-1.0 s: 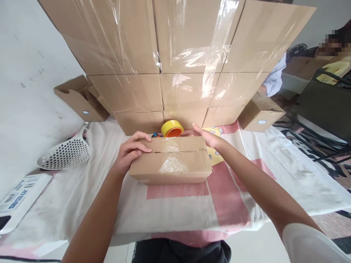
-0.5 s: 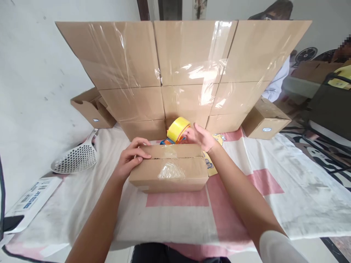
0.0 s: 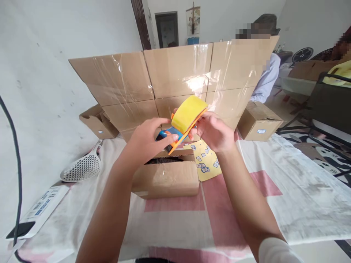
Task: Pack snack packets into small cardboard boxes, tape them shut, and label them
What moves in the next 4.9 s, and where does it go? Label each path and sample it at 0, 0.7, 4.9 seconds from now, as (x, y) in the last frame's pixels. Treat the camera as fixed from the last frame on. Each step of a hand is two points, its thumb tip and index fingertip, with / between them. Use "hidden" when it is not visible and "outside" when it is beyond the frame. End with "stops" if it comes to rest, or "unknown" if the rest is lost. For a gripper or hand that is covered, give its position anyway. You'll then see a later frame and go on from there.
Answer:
tape dispenser with yellow roll: (185, 121) (206, 113) (268, 126)
strip of clear tape: hidden (191, 129) (175, 182)
left hand: (175, 136)/(171, 125) (194, 132)/(193, 140) (175, 172)/(177, 181)
right hand: (208, 116)/(192, 122) (196, 118)/(197, 116) (305, 94)/(316, 112)

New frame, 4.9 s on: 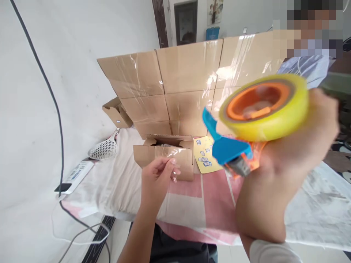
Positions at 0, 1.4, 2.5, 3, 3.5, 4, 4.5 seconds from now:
tape dispenser with yellow roll: (261, 121) hidden (178, 131) stops
strip of clear tape: (173, 164) (142, 158) (157, 155) (162, 157) (156, 151) (147, 158) (167, 153)
left hand: (174, 156)/(176, 164) (136, 151)/(140, 158) (154, 161)/(155, 167) (162, 155)/(162, 162) (157, 156)/(157, 165) (149, 166)/(151, 174) (139, 171)/(142, 174)

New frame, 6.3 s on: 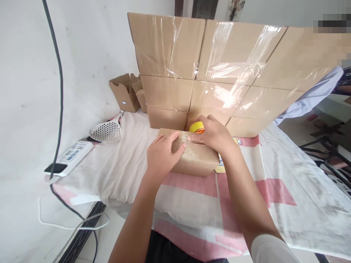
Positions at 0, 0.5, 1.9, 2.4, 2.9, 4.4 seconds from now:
small cardboard box: (188, 152) (187, 153) (176, 156) (176, 155) (176, 155) hidden
strip of clear tape: (188, 145) (186, 145) (178, 154) (176, 150) (177, 149) hidden
small blue-edged label sticker: hidden hidden (235, 160) (235, 161) (241, 160) (214, 166)
left hand: (182, 144)/(180, 133) (189, 162)/(190, 155) (176, 175)/(178, 172) (173, 174)/(176, 168) (175, 176)/(176, 167) unknown
right hand: (192, 135)/(195, 124) (191, 136)/(192, 136) (236, 163)/(232, 162) (238, 163)/(232, 163) (243, 161)/(238, 162) (214, 168)/(215, 162)

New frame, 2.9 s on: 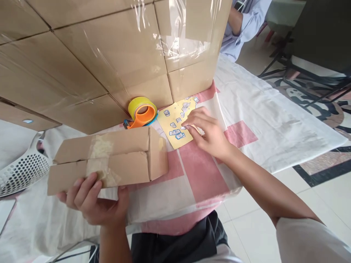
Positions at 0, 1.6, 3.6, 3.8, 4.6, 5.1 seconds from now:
small cardboard box: (109, 161) hidden hidden hidden (107, 153) (107, 152)
small blue-edged label sticker: (184, 127) (163, 148) (161, 148) (157, 144) stops
right hand: (186, 127)/(182, 131) (163, 150)/(161, 143) (169, 156)/(160, 149) (168, 161)/(152, 150) (167, 162)/(153, 145) (164, 164)/(153, 140)

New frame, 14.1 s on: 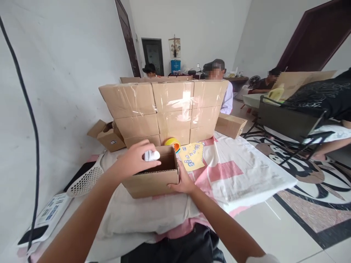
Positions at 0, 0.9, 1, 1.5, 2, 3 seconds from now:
tape dispenser with yellow roll: (172, 145) (172, 145) (172, 145) (172, 145) (172, 145) (199, 127)
small cardboard box: (152, 174) (155, 169) (155, 170) (159, 171) (160, 172) (165, 166)
white snack packet: (152, 156) (161, 171) (161, 171) hidden hidden hidden
left hand: (160, 160)/(153, 157) (134, 176)/(124, 163) (136, 177)/(127, 166) (138, 170)/(123, 160) (155, 179)/(151, 165) (160, 161)/(158, 150)
right hand: (167, 186)/(175, 157) (175, 185)/(175, 161) (174, 185)/(175, 163) (180, 169)/(177, 153) (182, 153)/(176, 150) (201, 121)/(201, 123)

